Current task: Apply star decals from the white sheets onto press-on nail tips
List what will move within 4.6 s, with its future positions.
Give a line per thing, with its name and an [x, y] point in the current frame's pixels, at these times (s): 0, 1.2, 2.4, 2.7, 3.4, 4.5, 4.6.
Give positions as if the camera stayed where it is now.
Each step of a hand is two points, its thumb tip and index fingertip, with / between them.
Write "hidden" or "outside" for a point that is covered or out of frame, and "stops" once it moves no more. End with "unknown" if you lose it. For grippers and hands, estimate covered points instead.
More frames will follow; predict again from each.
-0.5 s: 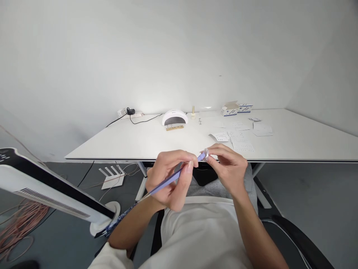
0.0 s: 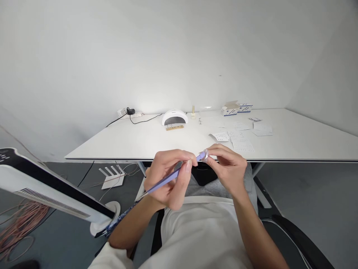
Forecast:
purple tweezers: [171, 176] [174, 161] [158, 147] [144, 141] [146, 144] [150, 143] [152, 144]
press-on nail tip on small metal stand: hidden hidden [213, 149] [207, 147] [199, 147] stops
white decal sheet with rows of small stars: [242, 143] [242, 143] [242, 143] [242, 143] [242, 143] [251, 144] [251, 144]
left hand: [190, 165]/[192, 157] [190, 155]/[194, 152] [179, 139]/[176, 138] [164, 129]/[162, 135] [169, 130]/[166, 136] [172, 133]/[173, 137] [176, 133]/[175, 137]
right hand: [204, 156]/[202, 155] [208, 154]/[206, 152] [200, 152]/[199, 151] [198, 149]/[199, 149] [197, 150]/[197, 148] [240, 135]/[251, 135] [237, 140]/[251, 136]

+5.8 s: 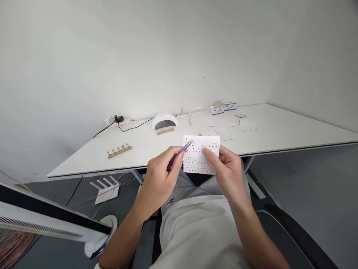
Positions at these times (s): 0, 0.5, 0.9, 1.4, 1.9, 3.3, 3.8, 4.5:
purple tweezers: [179, 153] [176, 153] [186, 161] [186, 162] [186, 162] [186, 163] [186, 163] [175, 157]
left hand: [183, 157]/[187, 155] [180, 154]/[185, 153] [190, 162]/[190, 167] [190, 163]/[188, 169] [190, 163]/[189, 168] [192, 162]/[191, 168] [191, 162]/[192, 166] [174, 158]/[186, 155]
right hand: [205, 148]/[199, 142] [203, 149]/[206, 153] [205, 150]/[203, 150] [204, 150]/[203, 153] [204, 151]/[204, 157] [205, 151]/[204, 155] [205, 150]/[204, 152] [206, 155]/[209, 163]

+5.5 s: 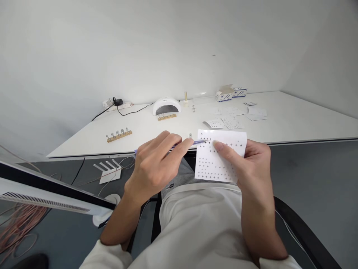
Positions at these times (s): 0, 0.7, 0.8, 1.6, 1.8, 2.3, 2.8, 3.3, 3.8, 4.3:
purple tweezers: [175, 146] [173, 148] [173, 147] [173, 146] [172, 146] [182, 140] [166, 129] [162, 128] [164, 131] [176, 140]
press-on nail tip on small metal stand: [190, 136] [190, 136] [190, 136] [190, 136] [190, 136] [190, 136] [190, 136] [189, 136] [195, 130] hidden
white decal sheet with rows of small stars: [220, 155] [221, 156] [221, 156] [220, 156] [219, 157] [249, 125] stops
left hand: [179, 144]/[190, 142] [176, 145]/[191, 145] [176, 144]/[190, 144] [179, 143]/[191, 146] [177, 142]/[190, 144] [182, 143]/[189, 138] [169, 131]/[173, 126] [167, 128]/[166, 127] [170, 132]/[165, 134] [182, 140]/[180, 142]
right hand: [215, 144]/[216, 151] [216, 142]/[217, 149] [215, 143]/[217, 151] [216, 143]/[217, 150] [214, 144]/[215, 150] [246, 119]/[252, 124] [216, 130]/[216, 128] [189, 139]/[191, 138] [196, 131]/[198, 131] [207, 142]/[206, 139]

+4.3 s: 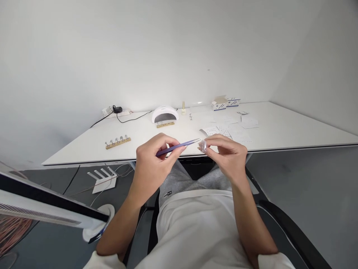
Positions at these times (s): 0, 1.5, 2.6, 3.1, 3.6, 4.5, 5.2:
purple tweezers: [176, 147] [177, 151] [177, 152] [178, 152] [175, 150] [135, 156] [135, 163]
left hand: [181, 147]/[179, 149] [185, 150]/[182, 152] [185, 151]/[182, 153] [185, 151]/[182, 154] [183, 150]/[181, 151] [149, 140]/[129, 149] [153, 152]/[157, 152]
right hand: [203, 148]/[202, 146] [204, 148]/[203, 146] [204, 147]/[202, 146] [205, 147]/[201, 146] [204, 147]/[202, 146] [195, 159]/[192, 158] [195, 156]/[191, 156]

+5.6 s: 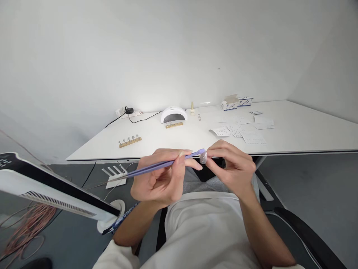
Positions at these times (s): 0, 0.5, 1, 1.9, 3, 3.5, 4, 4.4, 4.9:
purple tweezers: [159, 166] [158, 166] [159, 164] [150, 160] [164, 168] [172, 179] [175, 178] [173, 176] [167, 176]
left hand: [183, 156]/[188, 154] [182, 157]/[186, 156] [183, 155]/[186, 156] [172, 150]/[172, 150] [184, 160]/[185, 155] [195, 168]/[200, 160] [197, 166]/[204, 159] [194, 166]/[201, 159] [190, 166]/[188, 159]
right hand: [207, 157]/[202, 158] [207, 157]/[203, 157] [207, 158]/[203, 158] [210, 152]/[212, 150] [204, 154]/[204, 151] [208, 153]/[206, 152] [208, 152]/[208, 153] [207, 153]/[206, 155] [205, 156]/[203, 155]

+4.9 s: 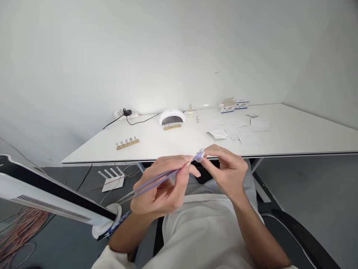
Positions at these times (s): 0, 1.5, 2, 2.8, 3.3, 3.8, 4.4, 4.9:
purple tweezers: [163, 178] hidden hidden [134, 146] [144, 142] [152, 141] [180, 141] [172, 145]
curled white decal sheet with larger stars: [218, 134] [218, 134] [218, 134] [218, 134] [217, 134] [224, 122] [217, 145] [200, 156]
right hand: [202, 158]/[199, 157] [198, 145]/[197, 144] [194, 147]/[194, 147] [210, 145]/[208, 145] [216, 133]/[222, 130] [224, 125]/[226, 128] [214, 151]/[212, 147] [202, 164]/[199, 156]

